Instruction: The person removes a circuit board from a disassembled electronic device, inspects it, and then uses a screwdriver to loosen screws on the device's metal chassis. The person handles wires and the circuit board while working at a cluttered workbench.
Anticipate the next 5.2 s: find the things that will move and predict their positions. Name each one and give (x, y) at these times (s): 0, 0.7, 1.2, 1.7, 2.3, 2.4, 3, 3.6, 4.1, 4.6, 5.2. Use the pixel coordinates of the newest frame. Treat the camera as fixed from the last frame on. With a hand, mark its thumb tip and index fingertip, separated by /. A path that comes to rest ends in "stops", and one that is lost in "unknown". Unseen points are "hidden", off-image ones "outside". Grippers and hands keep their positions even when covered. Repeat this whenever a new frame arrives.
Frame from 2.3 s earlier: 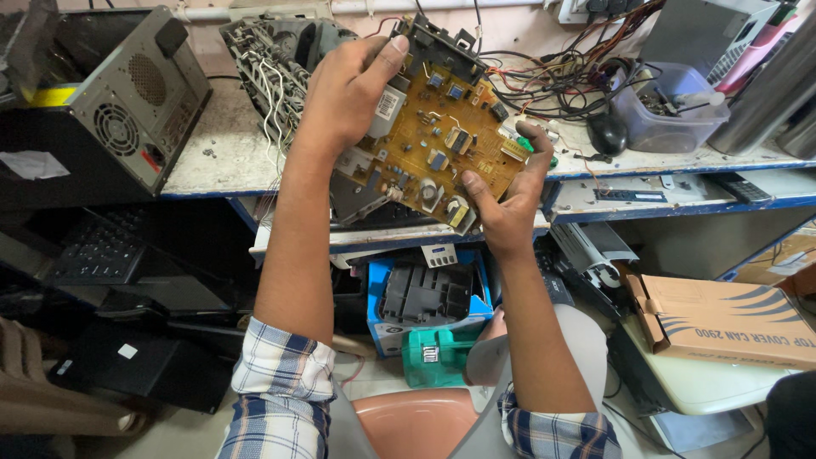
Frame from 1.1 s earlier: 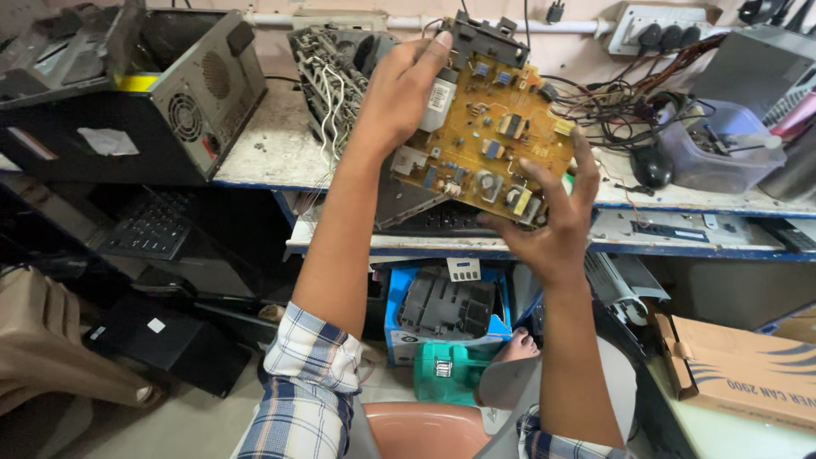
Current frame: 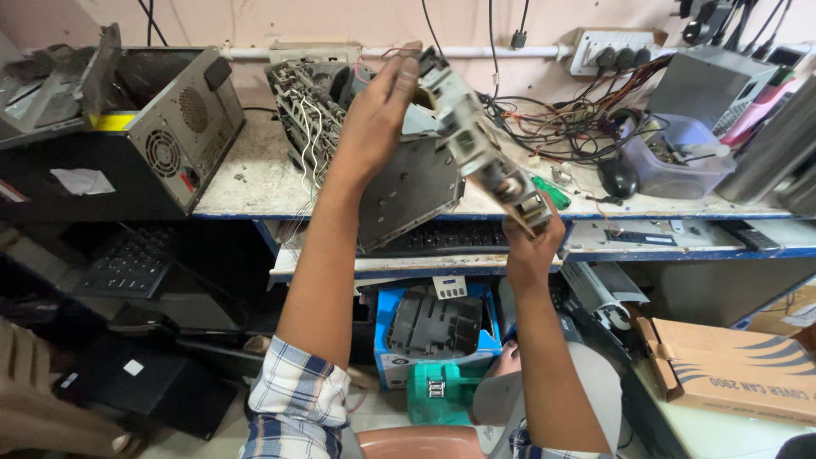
yellow and green circuit board: (482, 143) (531, 128) (481, 150) (498, 154) (510, 212) (503, 214) (501, 215) (472, 205) (477, 191) (482, 191) (487, 200)
left hand: (412, 66)/(415, 51) (433, 108)/(417, 34) (434, 133)/(426, 64) (442, 159)/(427, 123) (468, 249)/(461, 230) (464, 249)/(456, 232) (463, 251)/(456, 238) (457, 242)/(443, 226) (459, 246)/(448, 220) (466, 237)/(451, 224) (467, 240)/(452, 229)
right hand: (508, 213)/(526, 189) (555, 204)/(514, 160) (528, 214)/(490, 179) (544, 191)/(534, 174) (549, 211)/(548, 167) (543, 214)/(548, 163) (523, 210)/(534, 171) (570, 182)/(570, 170) (568, 155)/(588, 171) (524, 182)/(528, 201) (521, 193)/(533, 167)

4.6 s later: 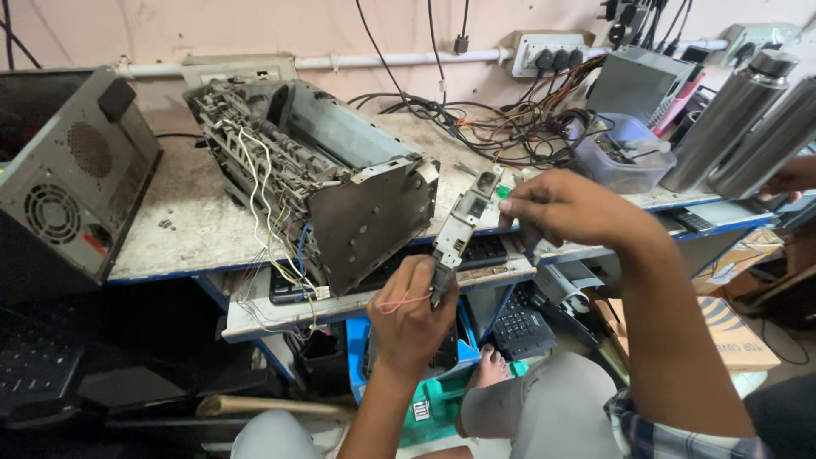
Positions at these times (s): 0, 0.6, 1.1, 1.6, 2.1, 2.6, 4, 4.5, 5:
yellow and green circuit board: (464, 223) (466, 228) (501, 253) (512, 265) (509, 262) (528, 212) (487, 235) (488, 250) (496, 253)
left hand: (452, 275)/(436, 265) (453, 278)/(437, 269) (479, 319)/(480, 294) (511, 332)/(515, 321) (484, 329)/(490, 338) (468, 312)/(462, 278) (459, 315)/(420, 284) (462, 322)/(430, 290) (500, 334)/(460, 300)
right hand: (504, 207)/(508, 225) (499, 217)/(503, 184) (542, 246)/(529, 195) (578, 250)/(544, 213) (585, 215)/(523, 217) (587, 214)/(560, 206) (603, 219)/(520, 204) (550, 220)/(523, 231) (530, 224)/(504, 230)

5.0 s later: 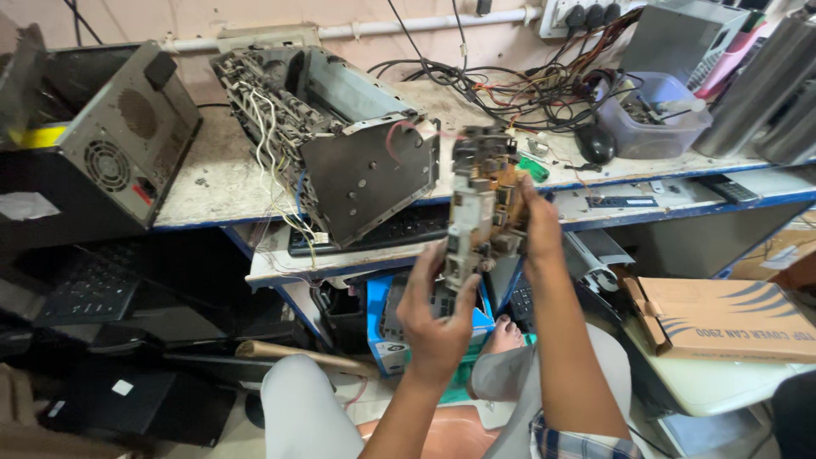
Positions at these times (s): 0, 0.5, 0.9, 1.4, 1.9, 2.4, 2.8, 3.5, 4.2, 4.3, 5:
yellow and green circuit board: (485, 207) (516, 218) (509, 217) (486, 220) (465, 216) (510, 178) (591, 142) (609, 97) (631, 91) (632, 93) (638, 97)
left hand: (474, 278)/(433, 243) (514, 302)/(496, 259) (502, 297)/(485, 257) (478, 287)/(452, 258) (456, 278)/(431, 242) (393, 245)/(388, 223) (327, 132)/(321, 121) (308, 117)/(313, 112) stops
right hand: (528, 183)/(504, 190) (508, 206)/(483, 216) (511, 200)/(493, 205) (519, 184)/(491, 189) (513, 184)/(488, 187) (545, 176)/(514, 176) (600, 184)/(580, 162) (653, 145)/(654, 126) (664, 119)/(687, 104) (654, 123)/(683, 105) (616, 138)/(628, 146)

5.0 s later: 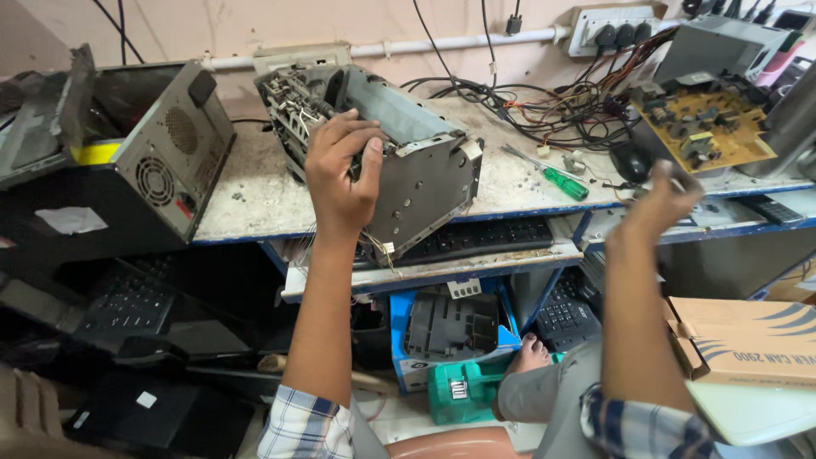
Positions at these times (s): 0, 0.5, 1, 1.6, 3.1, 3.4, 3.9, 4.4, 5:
metal printer chassis with wires: (376, 156) (375, 156) (377, 157) (379, 163) (384, 149) (378, 158) (387, 154) (407, 148) (412, 147)
left hand: (374, 140)/(380, 136) (371, 142)/(379, 137) (374, 141)/(377, 134) (367, 209)/(306, 137) (330, 218)/(325, 239) (330, 228)/(329, 241) (421, 223)/(410, 246) (324, 169)/(303, 142) (312, 99)/(325, 102)
right hand: (661, 161)/(674, 169) (414, 232)/(418, 182) (407, 238)/(403, 206) (422, 242)/(430, 237) (376, 257)/(397, 257) (386, 256)/(411, 257) (481, 227)/(509, 223) (504, 211)/(516, 206) (495, 189)/(508, 185)

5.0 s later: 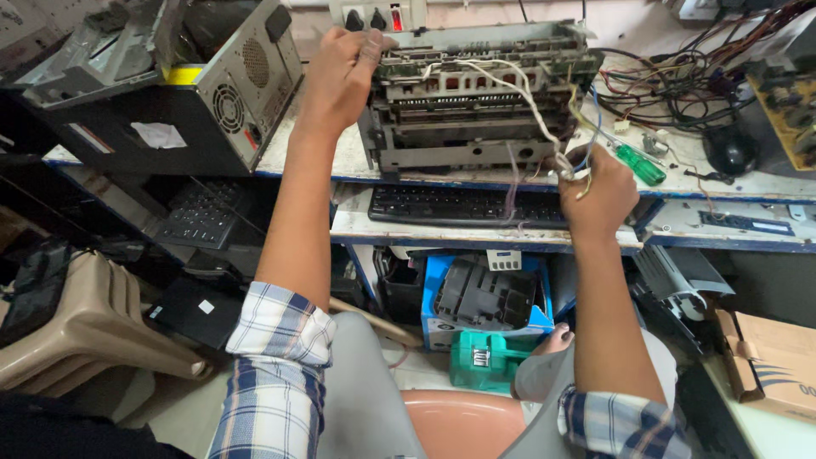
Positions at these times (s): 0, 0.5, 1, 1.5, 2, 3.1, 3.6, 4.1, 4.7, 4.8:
metal printer chassis with wires: (474, 105) (465, 114) (470, 113) (468, 110) (471, 109) (476, 107) (475, 110) (462, 102) (456, 101) (456, 100)
green-handled screwdriver: (627, 156) (620, 153) (660, 153) (684, 160) (628, 216) (571, 197) (546, 204) (529, 204) (504, 205) (501, 206)
left hand: (376, 39)/(389, 45) (352, 56)/(387, 54) (356, 59)/(390, 60) (358, 57)/(389, 59) (358, 60)/(387, 58) (351, 59)/(388, 60) (333, 57)/(386, 57) (388, 77)/(415, 67) stops
right hand: (559, 163)/(575, 161) (635, 169)/(659, 156) (667, 159)/(680, 158) (673, 166)/(675, 157) (613, 225)/(623, 211) (565, 208)/(573, 185) (540, 211)/(543, 190) (522, 209)/(527, 190) (498, 212)/(504, 192) (496, 210)/(499, 197)

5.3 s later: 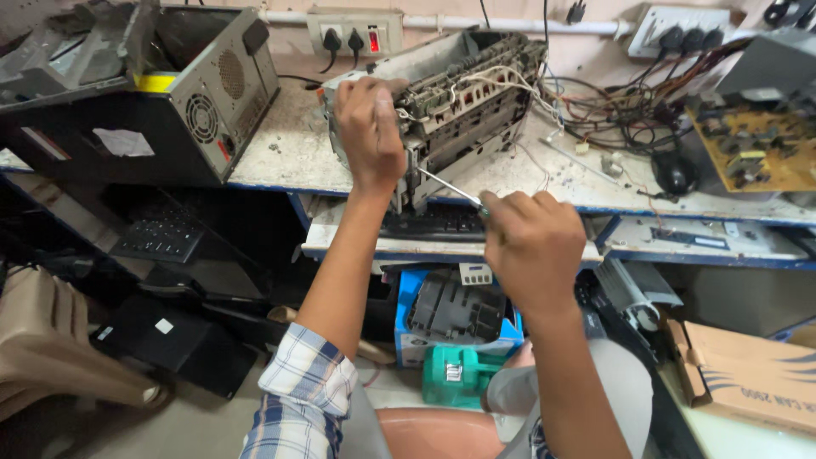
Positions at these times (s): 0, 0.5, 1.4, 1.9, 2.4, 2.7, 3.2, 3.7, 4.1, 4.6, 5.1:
metal printer chassis with wires: (433, 117) (435, 110) (435, 110) (435, 110) (435, 110) (435, 110) (435, 110) (443, 98) (439, 108) stops
green-handled screwdriver: (481, 208) (485, 212) (488, 210) (485, 215) (483, 216) (484, 214) (481, 216) (481, 220) (475, 225) (481, 219) (503, 221)
left hand: (384, 97)/(405, 86) (432, 194)/(447, 167) (462, 213)/(472, 190) (455, 213)/(467, 188) (451, 215)/(464, 191) (447, 213)/(464, 188) (447, 212)/(462, 189) (417, 175)/(420, 163) (414, 178)/(417, 168) stops
right hand: (481, 221)/(484, 198) (479, 220)/(488, 204) (477, 224)/(493, 199) (477, 234)/(492, 206) (474, 231)/(494, 203) (481, 225)/(491, 206) (475, 229)/(489, 202) (477, 223)/(496, 189) (471, 230)/(484, 205) (475, 225)/(485, 200) (502, 235)/(516, 213)

